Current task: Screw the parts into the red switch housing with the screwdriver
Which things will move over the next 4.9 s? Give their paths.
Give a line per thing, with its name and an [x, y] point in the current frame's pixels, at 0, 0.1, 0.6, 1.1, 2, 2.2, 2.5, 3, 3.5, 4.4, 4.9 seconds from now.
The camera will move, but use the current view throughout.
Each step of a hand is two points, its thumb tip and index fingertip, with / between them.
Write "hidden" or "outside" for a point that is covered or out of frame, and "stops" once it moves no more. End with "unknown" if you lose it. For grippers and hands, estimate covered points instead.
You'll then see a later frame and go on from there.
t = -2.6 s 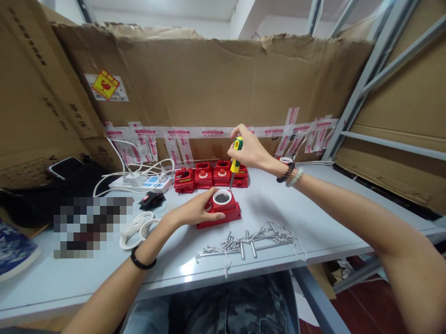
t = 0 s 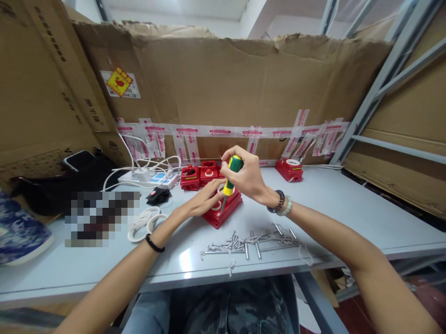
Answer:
green and yellow screwdriver: [230, 183] [229, 183] [225, 184] [226, 185] [216, 197] [223, 193] [220, 196] [222, 191] [220, 191] [222, 190] [223, 189]
left hand: [226, 192]/[231, 183] [225, 191]/[232, 189] [225, 191]/[229, 192] [225, 191]/[230, 190] [225, 197]/[230, 197] [228, 194]/[232, 188] [228, 195]/[233, 194] [227, 194]/[233, 191] [226, 195]/[231, 196] [228, 194]/[234, 188] [227, 194]/[232, 190]
right hand: [224, 165]/[224, 163] [224, 165]/[223, 164] [221, 166]/[220, 166] [221, 168]/[220, 166] [208, 192]/[204, 185] [210, 175]/[224, 176] [215, 186]/[215, 182] [217, 180]/[214, 178] [217, 187]/[211, 183] [219, 188]/[209, 178] [220, 178]/[217, 170]

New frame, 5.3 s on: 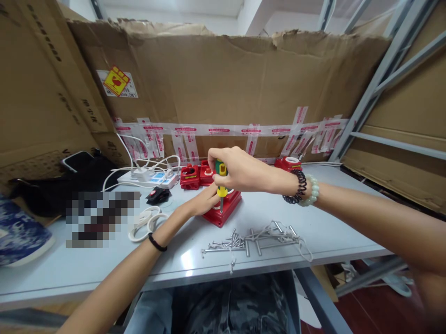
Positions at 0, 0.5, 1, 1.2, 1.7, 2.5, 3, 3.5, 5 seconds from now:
green and yellow screwdriver: [222, 186] [224, 181] [236, 180] [241, 174] [226, 171] [209, 182] [204, 186] [208, 182] [203, 185]
left hand: [226, 192]/[231, 190] [226, 189]/[231, 180] [228, 220]/[223, 218] [233, 234]/[229, 230] [218, 221]/[222, 182] [217, 218]/[223, 190] [217, 217]/[226, 186] [218, 218]/[227, 183] [218, 218]/[225, 188]
right hand: [220, 177]/[216, 171] [225, 173]/[220, 167] [236, 173]/[233, 166] [240, 168]/[237, 162] [226, 162]/[225, 159] [210, 172]/[207, 171] [192, 170]/[195, 166] [193, 170]/[208, 167] [198, 178]/[189, 171]

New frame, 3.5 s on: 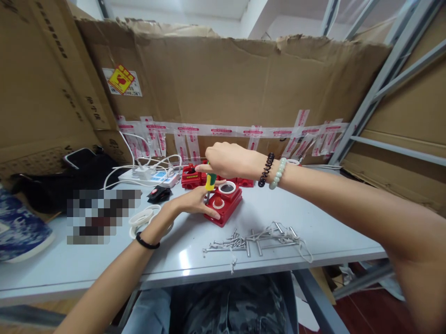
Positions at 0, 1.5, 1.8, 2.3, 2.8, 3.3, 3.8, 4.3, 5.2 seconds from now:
right hand: [197, 169]/[211, 167] [202, 177]/[193, 171] [203, 175]/[191, 163] [204, 181]/[193, 169] [200, 179]/[190, 164] [205, 177]/[194, 170] [201, 177]/[201, 173] [197, 176]/[195, 168] [208, 168]/[203, 158]

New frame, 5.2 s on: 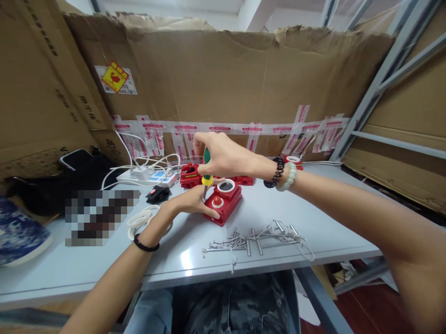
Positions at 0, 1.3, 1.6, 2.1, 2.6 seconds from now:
green and yellow screwdriver: [207, 174] [271, 157] [272, 164] [269, 174] [265, 190]
left hand: [219, 217]/[225, 181] [235, 210]/[229, 177] [230, 205]/[221, 171] [233, 206]/[225, 177] unknown
right hand: [206, 167]/[200, 157] [266, 136]/[270, 135] [266, 144]/[271, 142] [257, 160]/[257, 156] [234, 173]/[243, 181]

